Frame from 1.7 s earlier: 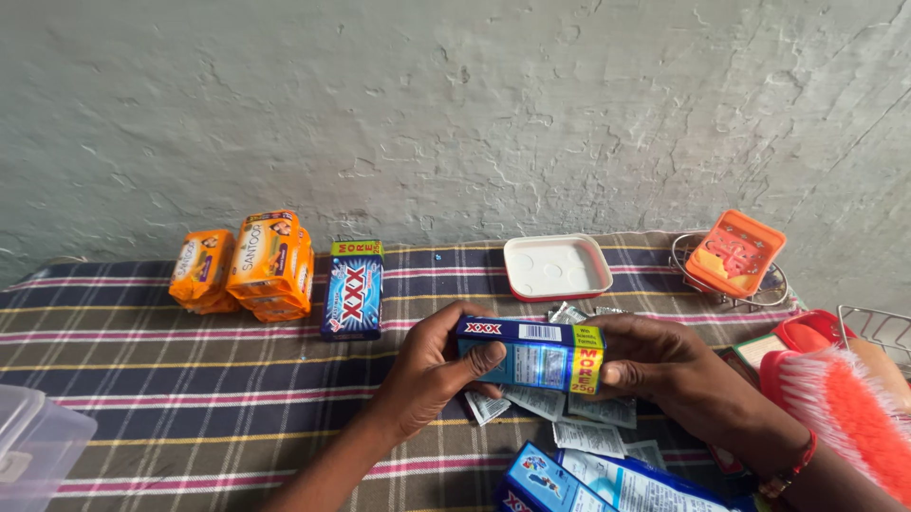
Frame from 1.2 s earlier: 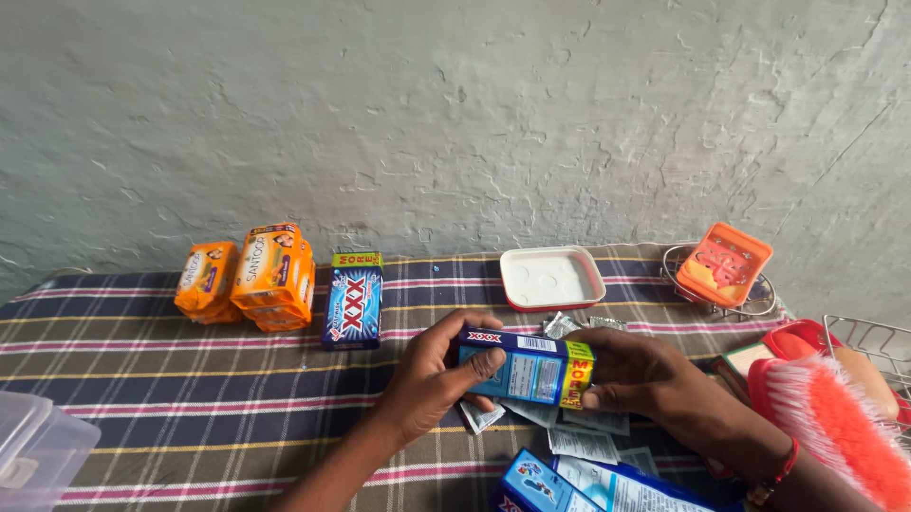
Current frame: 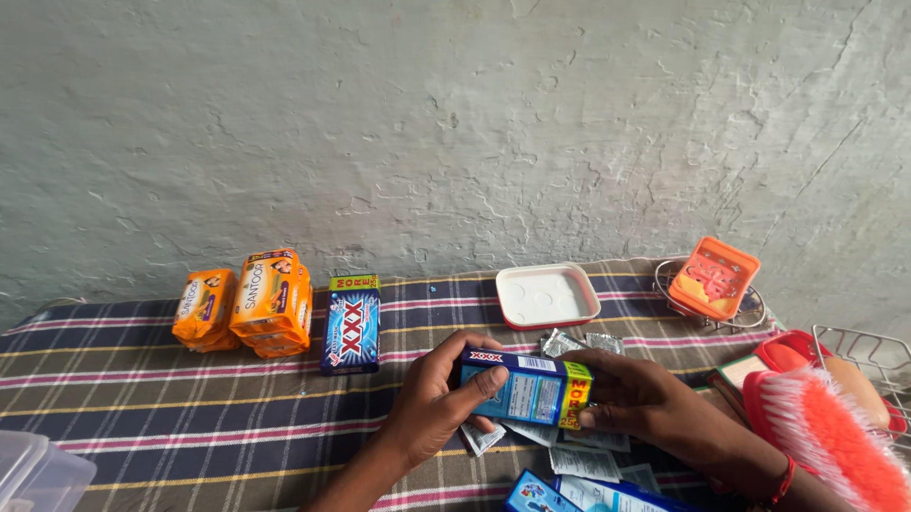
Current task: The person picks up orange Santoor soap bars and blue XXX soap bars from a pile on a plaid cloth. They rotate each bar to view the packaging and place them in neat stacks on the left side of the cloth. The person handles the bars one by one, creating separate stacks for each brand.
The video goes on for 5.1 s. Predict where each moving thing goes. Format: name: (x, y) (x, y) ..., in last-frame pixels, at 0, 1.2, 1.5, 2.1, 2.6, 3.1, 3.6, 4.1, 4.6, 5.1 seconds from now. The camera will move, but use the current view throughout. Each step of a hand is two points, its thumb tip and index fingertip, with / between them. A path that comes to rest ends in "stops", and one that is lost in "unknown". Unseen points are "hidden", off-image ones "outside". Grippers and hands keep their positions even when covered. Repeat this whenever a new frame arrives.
left hand: (502, 369)/(503, 355) (504, 373)/(500, 355) (503, 377)/(500, 359) (505, 373)/(502, 358) (506, 371)/(502, 358) (506, 370)/(504, 356) (506, 371)/(502, 357) (507, 374)/(503, 359) (480, 423)/(505, 344) (476, 422)/(506, 337)
right hand: (582, 417)/(554, 361) (584, 415)/(561, 359) (583, 420)/(560, 369) (586, 417)/(561, 359) (585, 416)/(560, 357) (586, 417)/(560, 360) (585, 418)/(559, 361) (584, 421)/(559, 365) (588, 409)/(563, 358) (587, 436)/(558, 363)

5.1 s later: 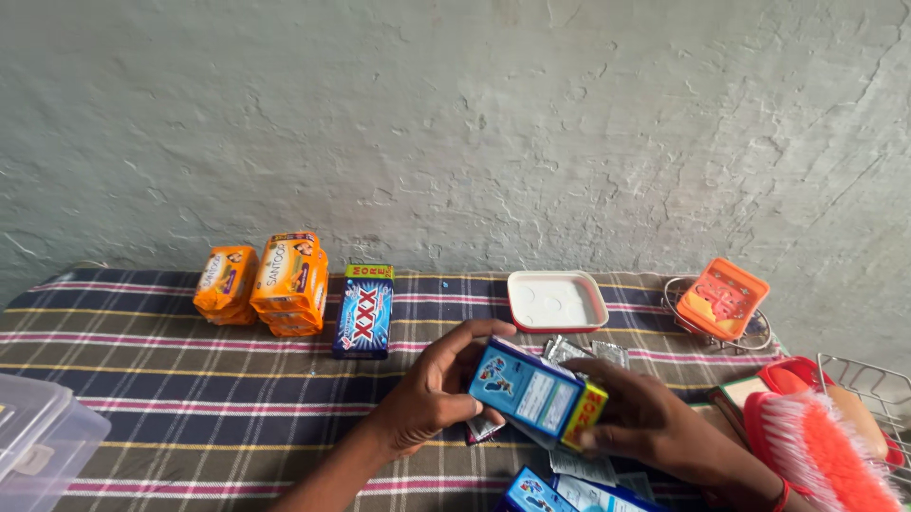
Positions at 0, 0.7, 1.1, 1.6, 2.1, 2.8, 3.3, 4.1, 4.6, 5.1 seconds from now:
blue XXX soap bar: (537, 394) (546, 406) (547, 404) (550, 415) (547, 407) (554, 401) (569, 395) (559, 386) (544, 386) (541, 411)
left hand: (478, 412)/(514, 333) (495, 426)/(527, 350) (500, 432)/(530, 350) (524, 421)/(527, 363) (551, 409)/(516, 361) (515, 383)/(519, 353) (546, 416)/(544, 385) (524, 377)/(532, 374) (503, 405)/(522, 350) (521, 403)/(530, 367)
right hand: (583, 438)/(560, 366) (570, 454)/(562, 377) (564, 454)/(554, 369) (581, 401)/(556, 374) (551, 447)/(552, 371) (574, 435)/(559, 371) (568, 419)/(580, 352) (600, 369)/(592, 334) (602, 368)/(587, 348) (579, 398)/(568, 373)

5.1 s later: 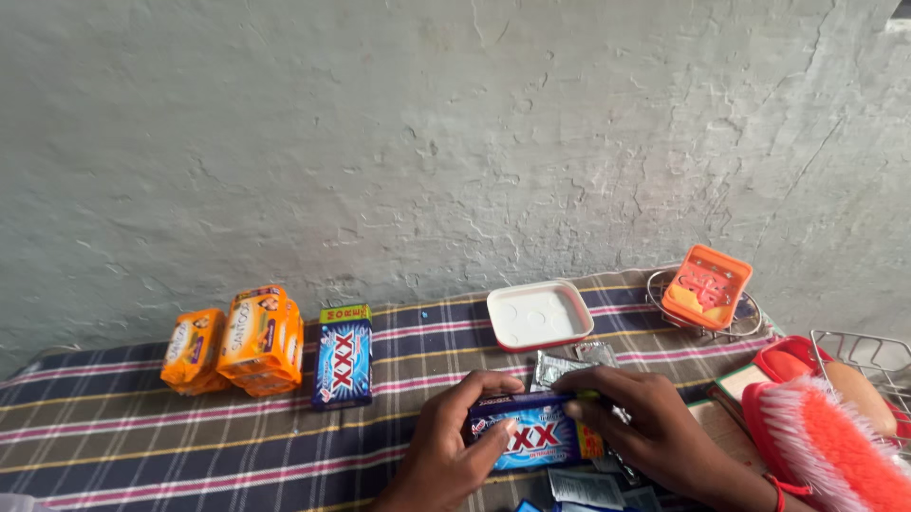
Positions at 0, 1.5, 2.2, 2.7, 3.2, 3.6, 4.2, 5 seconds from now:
blue XXX soap bar: (534, 432) (535, 426) (541, 395) (541, 392) (535, 405) (542, 392) (519, 370) (346, 315)
left hand: (511, 428)/(516, 388) (482, 446)/(512, 382) (495, 456)/(516, 378) (517, 467)/(520, 379) (523, 490)/(520, 379) (515, 459)/(504, 361) (496, 419)/(469, 354) (336, 353)/(324, 380)
right hand: (571, 413)/(557, 388) (557, 471)/(536, 381) (588, 414)/(593, 344) (574, 442)/(596, 334) outside/(558, 344) (561, 472)/(569, 339) (538, 435)/(543, 316) (370, 356)/(366, 268)

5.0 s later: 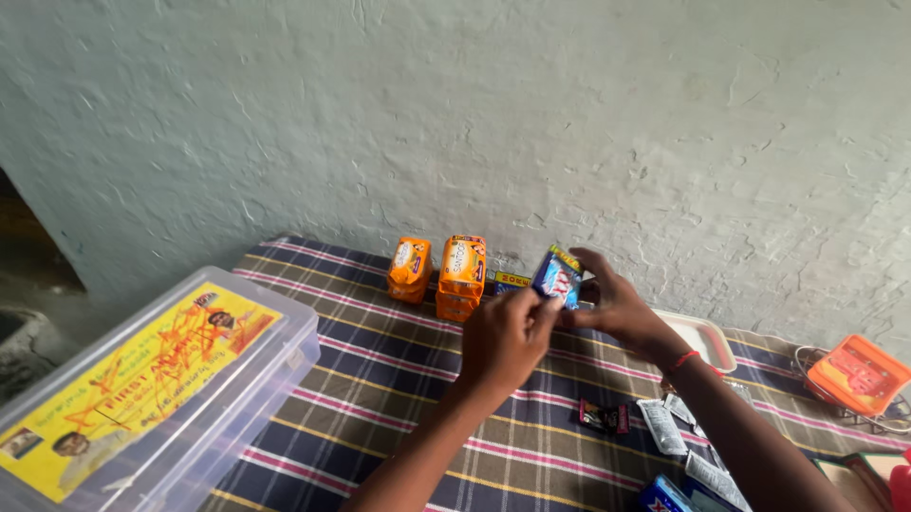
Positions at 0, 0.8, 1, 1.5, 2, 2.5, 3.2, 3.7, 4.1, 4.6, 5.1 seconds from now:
blue XXX soap bar: (558, 280) (527, 296) (528, 298) (532, 301) stops
left hand: (557, 302)/(536, 320) (514, 335)/(500, 317) (514, 336)/(503, 326) (516, 334)/(507, 319) (519, 336)/(508, 319) (515, 330)/(507, 336) (517, 332)/(507, 342) (524, 340)/(511, 333) (524, 334)/(514, 332) (517, 330)/(510, 327) (518, 332)/(517, 319)
right hand: (561, 319)/(568, 253) (529, 353)/(533, 268) (526, 352)/(530, 271) (533, 359)/(531, 268) (540, 355)/(531, 271) (538, 350)/(534, 269) (542, 351)/(542, 269) (539, 350)/(541, 267) (540, 349)/(546, 263) stops

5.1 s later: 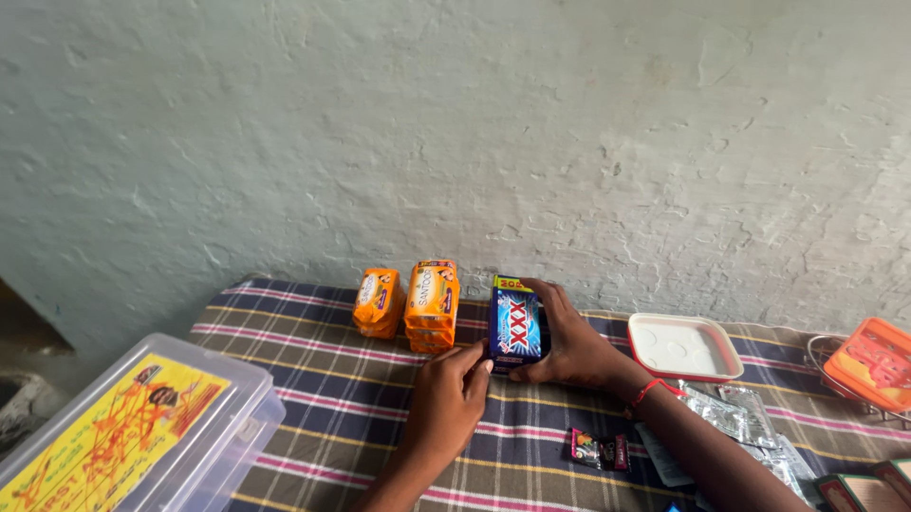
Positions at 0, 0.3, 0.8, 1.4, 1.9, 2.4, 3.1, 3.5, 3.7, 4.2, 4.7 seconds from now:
blue XXX soap bar: outside outside outside outside (685, 489) (670, 478) (674, 458) stops
left hand: (490, 362)/(490, 346) (492, 364)/(482, 384) (573, 462)/(523, 468) outside/(638, 488) (659, 505)/(642, 463) (654, 483)/(632, 452) (655, 443)/(655, 413) (661, 471)/(659, 419) (661, 468)/(657, 415) (652, 471)/(645, 420) (644, 485)/(660, 418)
right hand: (517, 380)/(524, 279) (529, 392)/(531, 275) outside/(662, 416) outside (779, 496)/(742, 457) outside/(698, 455) (708, 497)/(692, 422) (708, 502)/(690, 417) (703, 496)/(689, 416) (698, 494)/(686, 416) (728, 462)/(691, 430)

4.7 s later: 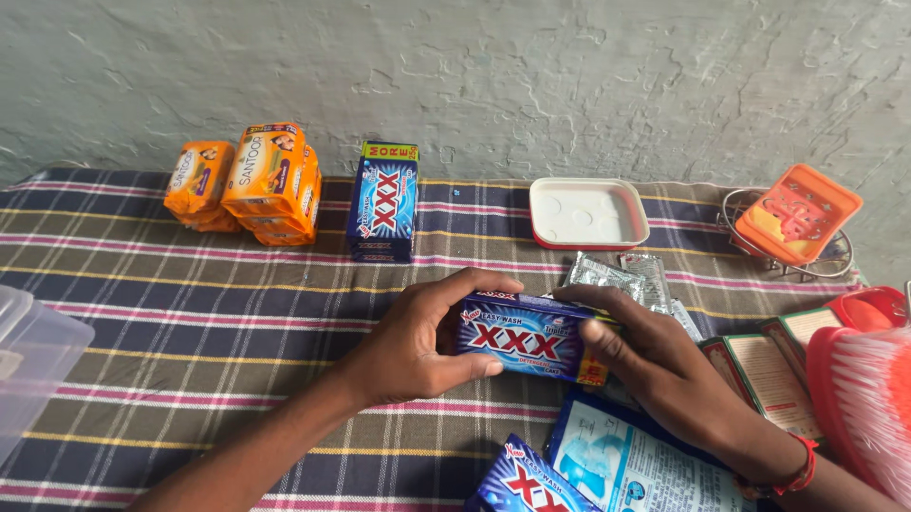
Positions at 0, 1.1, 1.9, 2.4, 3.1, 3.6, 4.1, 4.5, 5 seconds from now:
left hand: (495, 371)/(516, 294) (513, 346)/(520, 306) (509, 341)/(517, 301) (506, 339)/(516, 300) (513, 342)/(520, 300) (512, 369)/(519, 302) stops
right hand: (592, 330)/(566, 300) (562, 347)/(559, 297) (560, 344)/(554, 294) (577, 326)/(557, 293) (592, 316)/(559, 296) (596, 316)/(565, 294) (552, 373)/(552, 293) (557, 362)/(549, 296) (590, 309)/(556, 297)

